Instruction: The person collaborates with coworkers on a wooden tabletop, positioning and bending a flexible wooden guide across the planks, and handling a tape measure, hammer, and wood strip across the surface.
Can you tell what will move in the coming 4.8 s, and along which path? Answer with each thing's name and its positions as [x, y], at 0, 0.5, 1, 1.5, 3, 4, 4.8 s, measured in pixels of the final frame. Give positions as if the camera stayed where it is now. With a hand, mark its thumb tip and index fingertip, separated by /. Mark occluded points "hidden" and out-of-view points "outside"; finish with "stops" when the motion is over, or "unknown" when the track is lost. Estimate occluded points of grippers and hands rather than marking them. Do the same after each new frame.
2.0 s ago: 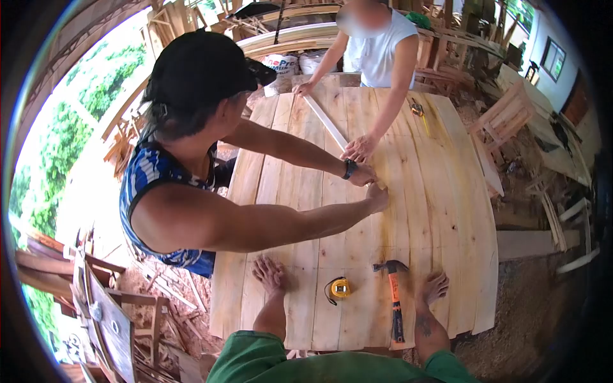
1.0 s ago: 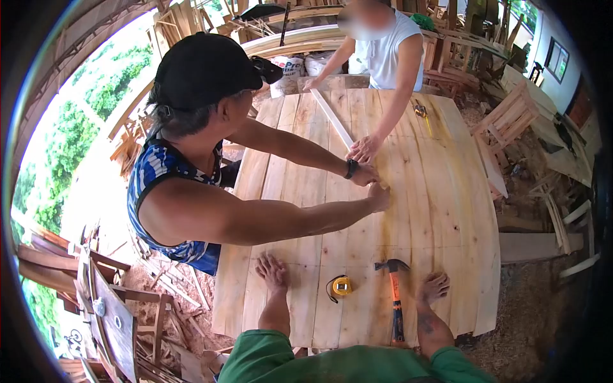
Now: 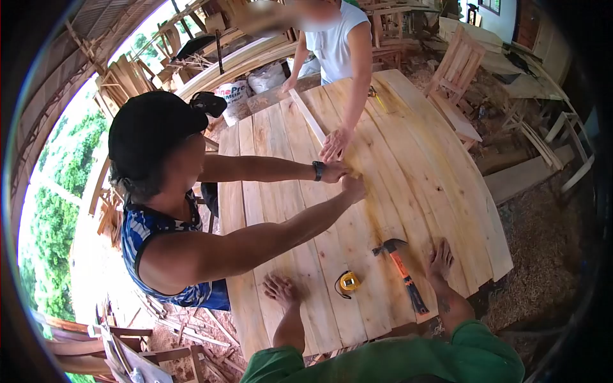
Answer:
orange and black claw hammer: [404, 273] [404, 273] [404, 273] [404, 273] [350, 290] [303, 297] [302, 300]
left hand: [285, 276]/[270, 273] [285, 277]/[271, 273] [284, 279]/[269, 274] [309, 290]/[296, 289] [360, 288]/[352, 289] [306, 291]/[298, 298] [415, 240]/[398, 242]

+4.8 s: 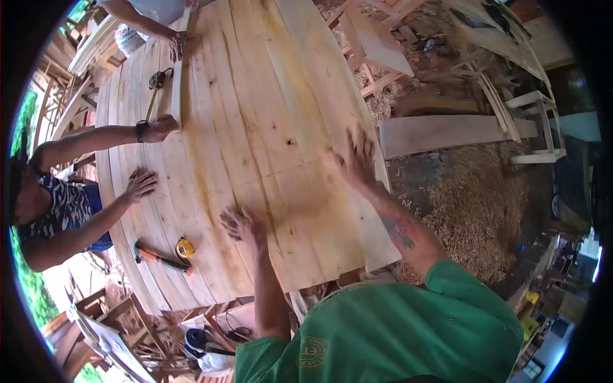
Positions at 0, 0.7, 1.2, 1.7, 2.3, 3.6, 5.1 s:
left hand: [244, 207]/[224, 208] [244, 201]/[224, 204] [242, 205]/[225, 206] [251, 208]/[236, 221] stops
right hand: [334, 153]/[349, 127] [339, 132]/[344, 106] [338, 137]/[338, 112] [336, 138]/[334, 114] [310, 64]/[306, 46] [336, 76]/[336, 57] [372, 85]/[369, 79]

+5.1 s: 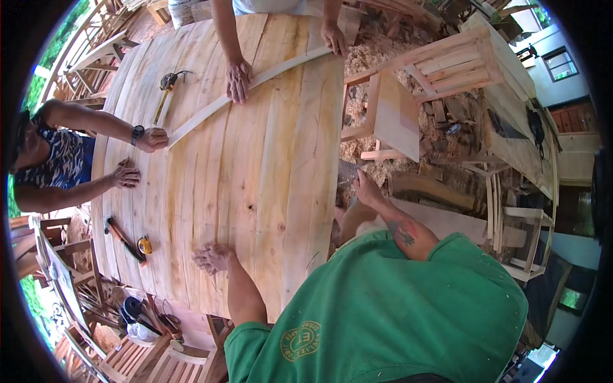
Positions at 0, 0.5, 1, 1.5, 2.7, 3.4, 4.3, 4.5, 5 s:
right hand: [356, 178]/[359, 168] [367, 188]/[369, 180] [366, 195]/[365, 195] [349, 196]/[344, 200] [314, 233]/[307, 239] [331, 231]/[326, 232] [308, 206]/[317, 184] [302, 199]/[310, 175] [293, 185]/[303, 161]

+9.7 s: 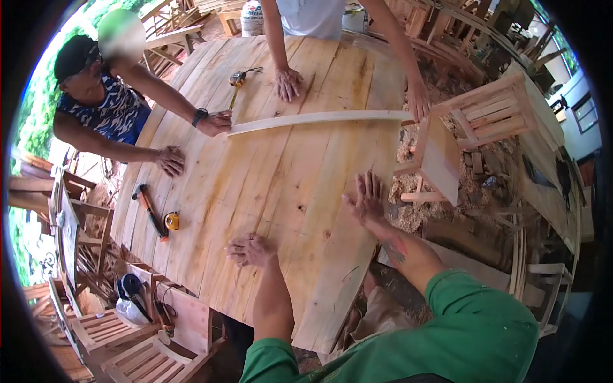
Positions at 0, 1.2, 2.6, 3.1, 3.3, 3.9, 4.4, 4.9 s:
long pale wood strip: [319, 117] [313, 130] [298, 171] [292, 178] [302, 167] [303, 202] [279, 229] [309, 191]
left hand: [247, 234]/[229, 241] [241, 235]/[226, 239] [196, 201]/[183, 198] [197, 210]/[185, 207] stops
right hand: [347, 194]/[361, 172] [388, 142]/[390, 130] [370, 223]/[376, 217] [364, 233]/[367, 226] [379, 210]/[380, 203] [353, 247]/[360, 237] [314, 283]/[321, 274] [365, 236]/[369, 225]

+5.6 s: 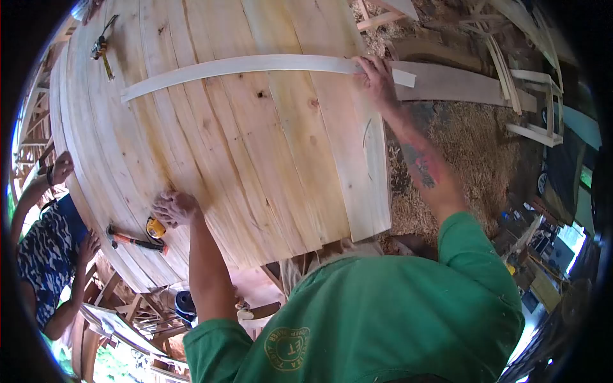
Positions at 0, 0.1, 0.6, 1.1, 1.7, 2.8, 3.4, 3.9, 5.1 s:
yellow tape measure: [155, 227] [155, 227] [155, 227] [152, 224] [136, 246] [241, 221] [285, 196] [277, 208] [277, 208]
long pale wood strip: [266, 62] [267, 69] [255, 127] [240, 177] [245, 150] [206, 208] [223, 205] [218, 216] [217, 240]
left hand: [164, 190]/[154, 201] [164, 189]/[152, 200] [178, 182]/[160, 183] [161, 219]/[141, 215] [139, 239]/[128, 243] [257, 212]/[222, 207] [295, 251]/[277, 256] [292, 255]/[276, 258] [267, 270]/[253, 274]
right hand: [358, 71]/[356, 57] [357, 80]/[357, 65] [339, 157]/[339, 143] [299, 216]/[306, 207] [320, 183]/[324, 172] [289, 236]/[296, 211] [279, 192]/[268, 184] [260, 232]/[251, 241] [240, 251]/[231, 256]

